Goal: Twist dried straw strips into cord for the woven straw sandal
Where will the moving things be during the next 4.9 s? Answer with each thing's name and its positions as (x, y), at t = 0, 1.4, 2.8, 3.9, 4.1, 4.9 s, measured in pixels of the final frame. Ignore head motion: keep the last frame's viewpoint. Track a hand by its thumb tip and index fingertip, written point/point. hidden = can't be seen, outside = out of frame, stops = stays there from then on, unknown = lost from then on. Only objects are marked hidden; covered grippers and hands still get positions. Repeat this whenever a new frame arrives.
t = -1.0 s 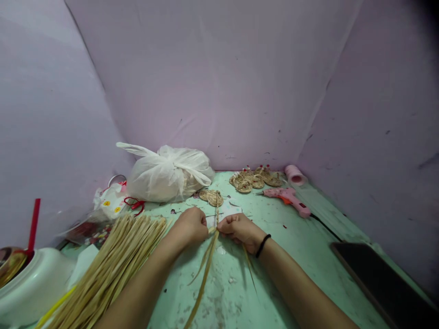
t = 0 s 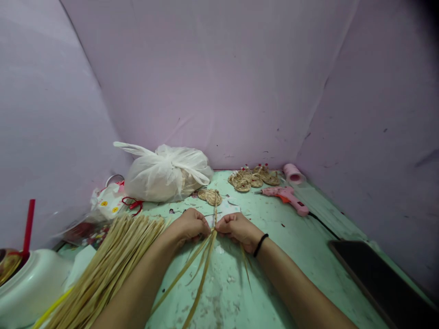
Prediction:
dried straw strip: (180, 273) (188, 276) (270, 270) hidden hidden hidden
left hand: (209, 233)/(208, 233) (217, 235)/(217, 239) (224, 233)/(220, 234) (215, 230)/(211, 228) (216, 229)/(213, 229) (214, 242)/(215, 242)
right hand: (218, 231)/(218, 231) (225, 231)/(224, 232) (226, 230)/(225, 232) (223, 239)/(220, 246) (222, 218)/(224, 227) (218, 232)/(220, 234)

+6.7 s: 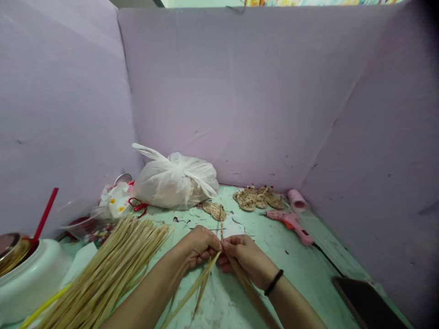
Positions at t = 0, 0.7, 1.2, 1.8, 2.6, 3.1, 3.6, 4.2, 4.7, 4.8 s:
left hand: (219, 249)/(218, 249) (229, 272)/(230, 264) (223, 253)/(225, 260) (223, 255)/(220, 259) (217, 261)/(215, 264) (217, 244)/(217, 252) (219, 260)/(218, 264) (220, 255)/(217, 257) (215, 260)/(214, 265) (216, 263)/(214, 269)
right hand: (223, 244)/(226, 253) (225, 257)/(225, 256) (225, 256)/(225, 254) (230, 264)/(229, 271) (225, 257)/(227, 259) (222, 254)/(226, 259) (225, 261)/(224, 261) (221, 254)/(224, 262) (225, 259)/(229, 262) (225, 260)/(228, 261)

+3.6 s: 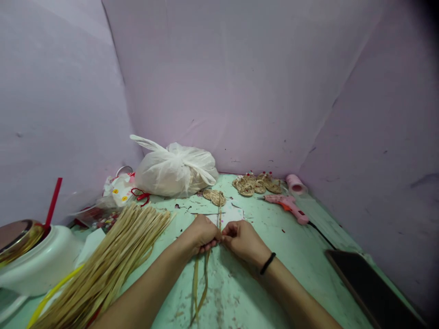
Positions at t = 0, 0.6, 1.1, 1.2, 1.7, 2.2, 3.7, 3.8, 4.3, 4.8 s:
left hand: (219, 239)/(217, 242) (219, 234)/(216, 236) (215, 239)/(214, 244) (215, 242)/(214, 247) (217, 226)/(217, 235) (221, 241)/(220, 244) (225, 259)/(227, 256) (219, 237)/(219, 244) (216, 247)/(213, 245) (219, 244)/(214, 243)
right hand: (224, 240)/(223, 240) (220, 233)/(223, 241) (223, 238)/(228, 240) (224, 239)/(227, 240) (226, 241)/(226, 241) (227, 244)/(223, 242) (223, 244)/(222, 241) (223, 244)/(221, 242) (224, 247)/(221, 246) (225, 254)/(224, 261)

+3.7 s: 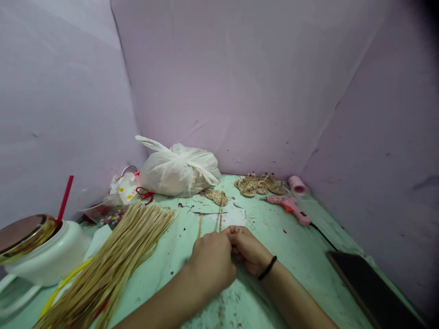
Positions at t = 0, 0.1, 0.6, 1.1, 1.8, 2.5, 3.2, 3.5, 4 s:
braided straw cord: (221, 223) (222, 221) (222, 226) (223, 228) (221, 229) (222, 228) (226, 238) (224, 233) (220, 227)
dried straw strip: (200, 228) (200, 228) (200, 228) (200, 228) (200, 228) (200, 228) (200, 228) (191, 234) (284, 262)
left hand: (227, 256)/(229, 254) (221, 235)/(221, 242) (218, 245)/(215, 243) (222, 242)/(216, 240) (217, 247)/(217, 253) (222, 245)/(223, 249) (227, 251)/(224, 247) unknown
right hand: (226, 242)/(224, 239) (225, 242)/(224, 240) (226, 245)/(223, 244) (228, 251)/(226, 258) (225, 244)/(226, 245) (224, 247)/(224, 247) (214, 221)/(217, 226) (189, 220)/(194, 218) (239, 225)/(247, 232)

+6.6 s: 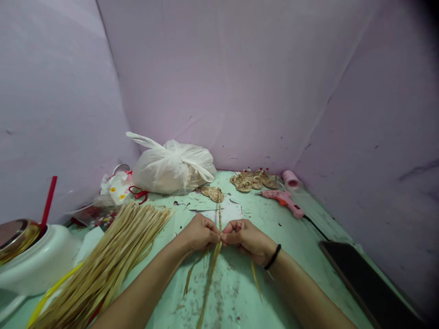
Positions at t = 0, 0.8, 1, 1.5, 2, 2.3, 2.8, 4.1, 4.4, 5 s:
right hand: (222, 239)/(226, 238) (221, 240)/(221, 241) (222, 243)/(220, 239) (218, 240)/(222, 240) (222, 241)/(223, 239) (229, 242)/(228, 246) (226, 255)/(226, 263) (221, 249)/(224, 248) (223, 247)/(224, 246) (230, 251)/(226, 256)

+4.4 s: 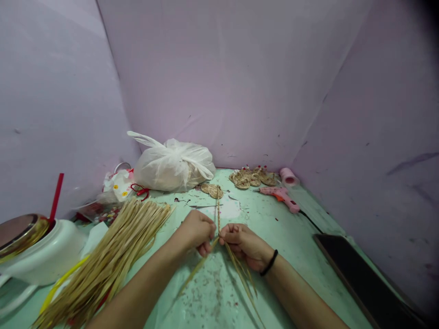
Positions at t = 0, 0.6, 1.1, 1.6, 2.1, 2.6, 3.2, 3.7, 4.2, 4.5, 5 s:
dried straw strip: hidden hidden hidden hidden hidden hidden hidden (172, 268) (176, 274) (183, 293) (229, 294)
left hand: (218, 228)/(218, 236) (219, 244)/(214, 242) (217, 241)/(214, 240) (218, 241)/(216, 243) (205, 240)/(205, 244) (164, 212)/(166, 213) (171, 212)/(171, 213) (208, 228)/(207, 230) (214, 244)/(214, 249) (216, 244)/(217, 248) (222, 242)/(217, 239)
right hand: (222, 239)/(224, 238) (229, 243)/(226, 248) (223, 253)/(225, 261) (221, 242)/(223, 245) (221, 242)/(224, 245) (221, 242)/(225, 247) (221, 243)/(223, 245) (221, 243)/(223, 246) (222, 244)/(221, 246) (221, 243)/(222, 242) (222, 241)/(222, 241)

